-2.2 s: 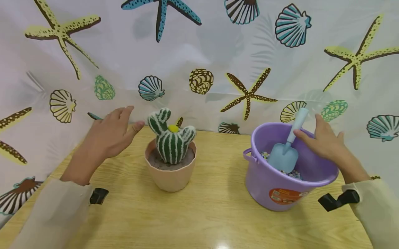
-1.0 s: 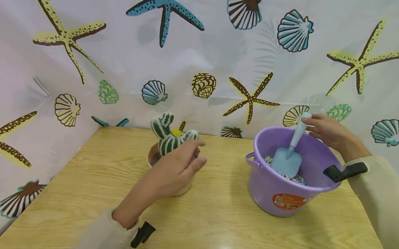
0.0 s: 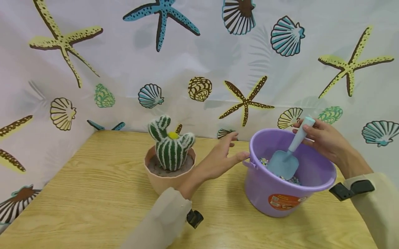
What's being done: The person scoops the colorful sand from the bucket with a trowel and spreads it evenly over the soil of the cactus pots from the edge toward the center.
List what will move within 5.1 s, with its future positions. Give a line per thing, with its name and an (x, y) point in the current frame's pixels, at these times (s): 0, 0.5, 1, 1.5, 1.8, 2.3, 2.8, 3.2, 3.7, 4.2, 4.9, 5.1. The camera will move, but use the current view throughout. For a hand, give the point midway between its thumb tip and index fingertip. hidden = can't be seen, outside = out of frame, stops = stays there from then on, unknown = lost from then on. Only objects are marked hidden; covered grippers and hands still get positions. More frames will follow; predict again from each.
light blue trowel: (291, 152) (296, 155) (298, 156) (307, 151) (310, 149) (311, 157) (301, 159) (296, 159) (285, 157) (287, 156) (292, 150) (297, 145)
left hand: (229, 138) (237, 144) (245, 147) stops
right hand: (279, 124) (286, 127) (289, 129) (297, 126) (300, 124) (301, 130) (296, 132) (292, 133) (284, 132) (287, 132) (297, 129) (303, 127)

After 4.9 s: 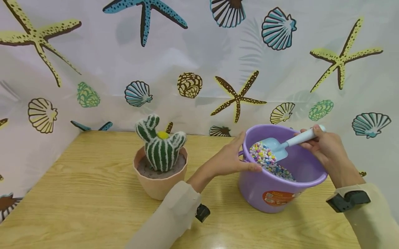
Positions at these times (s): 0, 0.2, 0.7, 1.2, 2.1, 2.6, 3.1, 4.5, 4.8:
light blue trowel: (284, 145) (289, 141) (292, 138) (289, 135) (265, 132) (247, 134) (236, 136) (227, 138) (225, 138)
left hand: (238, 145) (239, 145) (238, 145) (221, 144) (194, 151) (172, 155) (149, 154) (148, 158) (145, 161)
right hand: (289, 125) (296, 122) (300, 119) (298, 119) (278, 117) (261, 119) (251, 120) (243, 121) (239, 121)

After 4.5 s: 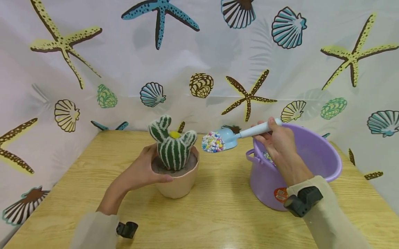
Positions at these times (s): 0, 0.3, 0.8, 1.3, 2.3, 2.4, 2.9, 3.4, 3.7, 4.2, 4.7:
light blue trowel: (238, 136) (236, 136) (231, 140) (227, 141) (223, 142) (223, 142) (222, 141) (223, 136) (223, 134) (217, 139) (221, 139)
left hand: (162, 155) (160, 157) (160, 158) (157, 158) stops
right hand: (254, 119) (250, 119) (245, 121) (239, 120) (233, 120) (233, 119) (231, 117) (227, 111) (227, 108) (220, 113) (226, 114)

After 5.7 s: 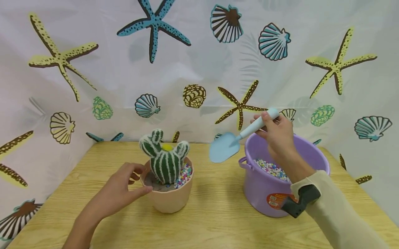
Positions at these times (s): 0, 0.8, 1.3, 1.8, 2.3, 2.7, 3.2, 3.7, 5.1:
light blue trowel: (239, 138) (258, 133) (273, 131) (287, 131) (294, 136) (294, 143) (294, 148) (292, 151) (276, 153)
left hand: (145, 172) (163, 177) (184, 173) (201, 168) (212, 161) (219, 158) (230, 152) (235, 152) (242, 152)
right hand: (245, 114) (265, 111) (283, 109) (296, 111) (300, 115) (296, 120) (290, 124) (285, 126) (274, 127)

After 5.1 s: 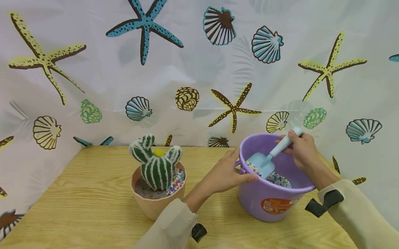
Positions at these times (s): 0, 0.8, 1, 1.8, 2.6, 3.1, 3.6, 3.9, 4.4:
light blue trowel: (271, 156) (275, 154) (276, 153) (283, 149) (285, 148) (285, 148) (284, 144) (280, 143) (271, 143)
left hand: (236, 156) (236, 156) (236, 157) (236, 157) (232, 157) (230, 158) (219, 162) (212, 162) (201, 165)
right hand: (268, 130) (276, 131) (281, 131) (290, 130) (291, 131) (291, 130) (292, 128) (290, 128) (281, 128)

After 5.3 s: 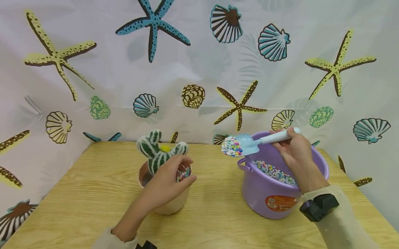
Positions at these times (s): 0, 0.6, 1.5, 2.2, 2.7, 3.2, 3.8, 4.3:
light blue trowel: (257, 142) (247, 141) (234, 144) (229, 144) (228, 145) (226, 147) stops
left hand: (185, 165) (170, 167) (147, 162) (151, 166) (153, 171) (153, 171) (154, 179) (156, 178)
right hand: (270, 125) (261, 126) (250, 126) (245, 126) (244, 128) (244, 130) (242, 129) (239, 130)

